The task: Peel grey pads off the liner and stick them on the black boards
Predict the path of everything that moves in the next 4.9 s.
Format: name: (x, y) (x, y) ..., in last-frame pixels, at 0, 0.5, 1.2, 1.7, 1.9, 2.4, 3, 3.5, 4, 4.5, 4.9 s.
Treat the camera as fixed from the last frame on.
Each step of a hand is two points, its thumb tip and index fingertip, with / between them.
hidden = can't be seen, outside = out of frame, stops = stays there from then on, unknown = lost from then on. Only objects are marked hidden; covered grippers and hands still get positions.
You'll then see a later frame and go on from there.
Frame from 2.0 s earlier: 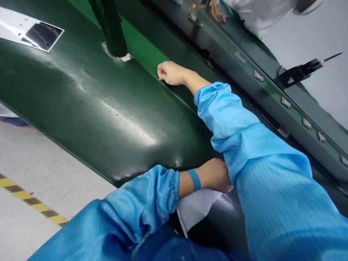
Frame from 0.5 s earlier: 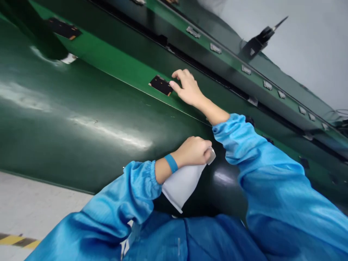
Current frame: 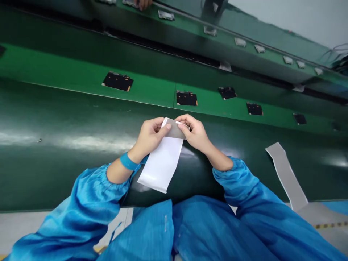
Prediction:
white liner sheet with grey pads: (164, 156) (164, 160) (164, 161) (164, 161) (164, 162) (165, 159) (160, 166) (165, 174) stops
left hand: (174, 126)/(171, 129) (173, 127)/(166, 138) (173, 130)/(166, 139) (173, 130)/(166, 138) (173, 129)/(166, 137) (174, 127)/(167, 136) (174, 131)/(165, 140) (181, 140)/(177, 145) (183, 144)/(176, 147) (183, 144)/(178, 146) (183, 142)/(180, 143)
right hand: (177, 125)/(175, 124) (178, 127)/(179, 131) (177, 128)/(175, 120) (178, 127)/(177, 124) (177, 126)/(179, 121) (192, 112)/(194, 110) (188, 115)/(193, 114) (117, 84)/(121, 79) (59, 73)/(52, 65) (75, 80)/(69, 71) (86, 81)/(76, 74)

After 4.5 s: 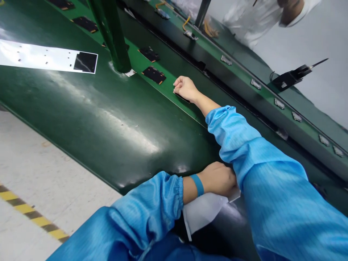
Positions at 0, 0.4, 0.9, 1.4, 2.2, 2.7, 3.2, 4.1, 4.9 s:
left hand: (236, 187)/(227, 185) (237, 186)/(231, 183) (237, 183)/(230, 183) (238, 185)/(230, 184) (237, 188)/(227, 186) (236, 187)/(229, 185) (238, 182)/(231, 181) (238, 179)/(231, 181) (237, 179)/(230, 179)
right hand: (172, 91)/(175, 86) (179, 96)/(179, 91) (186, 100)/(186, 95) (191, 103)/(199, 93) (169, 93)/(170, 93) (175, 98)/(175, 97) (178, 103)/(179, 99) (187, 110)/(191, 111) (196, 118)/(196, 112)

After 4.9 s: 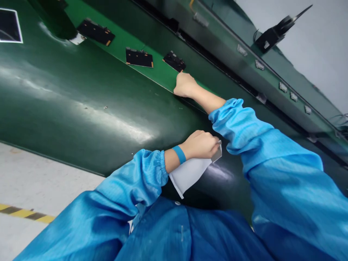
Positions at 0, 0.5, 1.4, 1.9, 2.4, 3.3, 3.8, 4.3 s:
white liner sheet with grey pads: (191, 171) (186, 171) (201, 158) (197, 159) (198, 155) stops
left hand: (217, 145)/(212, 147) (209, 140)/(203, 146) (210, 126)/(199, 134) (207, 128)/(198, 136) stops
right hand: (175, 93)/(174, 87) (182, 93)/(188, 92) (212, 123)/(208, 129) (208, 123)/(204, 119) (200, 81)/(195, 71) (204, 88)/(200, 78) (208, 92)/(205, 83) (196, 103)/(195, 98)

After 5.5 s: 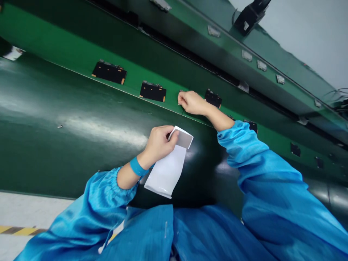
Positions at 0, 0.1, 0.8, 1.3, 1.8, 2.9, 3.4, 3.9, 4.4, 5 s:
white liner sheet with grey pads: (169, 165) (170, 165) (170, 157) (169, 157) stops
left hand: (177, 132)/(166, 141) (177, 132)/(166, 141) (183, 130)/(176, 126) (180, 131)/(173, 131) stops
right hand: (183, 102)/(179, 106) (183, 104)/(181, 106) (181, 128)/(181, 125) (186, 133)/(186, 132) (191, 131)/(192, 135) (192, 113)/(186, 105) (195, 109)/(192, 100) (200, 110)/(199, 105) (205, 114)/(206, 106) (189, 112)/(188, 113)

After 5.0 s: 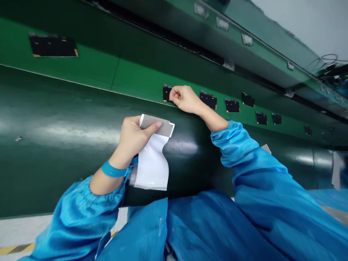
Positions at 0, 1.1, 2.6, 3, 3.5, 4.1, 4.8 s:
white liner sheet with grey pads: (153, 154) (154, 154) (152, 154) (150, 160) (149, 161) (149, 161) (153, 170)
left hand: (164, 124)/(159, 125) (164, 125)/(158, 126) (160, 123)/(157, 124) (163, 125)/(161, 127) (162, 125)/(161, 128) (162, 125)/(160, 129) (169, 133)/(166, 138)
right hand: (172, 100)/(171, 102) (183, 106)/(183, 105) (165, 108)/(162, 105) (120, 76)/(119, 72) (129, 80)/(122, 75) (140, 84)/(134, 79) (114, 70)/(122, 63)

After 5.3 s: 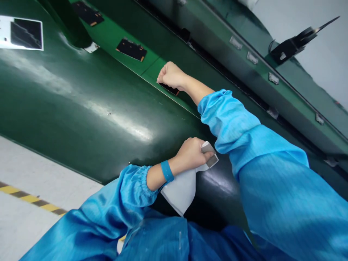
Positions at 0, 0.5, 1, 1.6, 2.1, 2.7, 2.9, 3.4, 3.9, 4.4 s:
white liner sheet with grey pads: (184, 183) (184, 183) (188, 166) (193, 162) (192, 162) (191, 164) (190, 168) (184, 177) stops
left hand: (212, 155)/(210, 158) (211, 155)/(210, 157) (207, 137)/(202, 139) (207, 135)/(201, 134) (208, 136)/(201, 137) (210, 138)/(203, 140) (210, 140)/(205, 143) (208, 146)/(203, 150) (208, 146)/(202, 150) (209, 148)/(205, 152)
right hand: (153, 82)/(160, 82) (166, 88)/(168, 89) (178, 94)/(180, 93) (209, 132)/(210, 135) (208, 132)/(207, 128) (197, 99)/(201, 93) (181, 89)/(183, 80) (169, 86)/(165, 77) (176, 90)/(173, 84) (180, 96)/(184, 80)

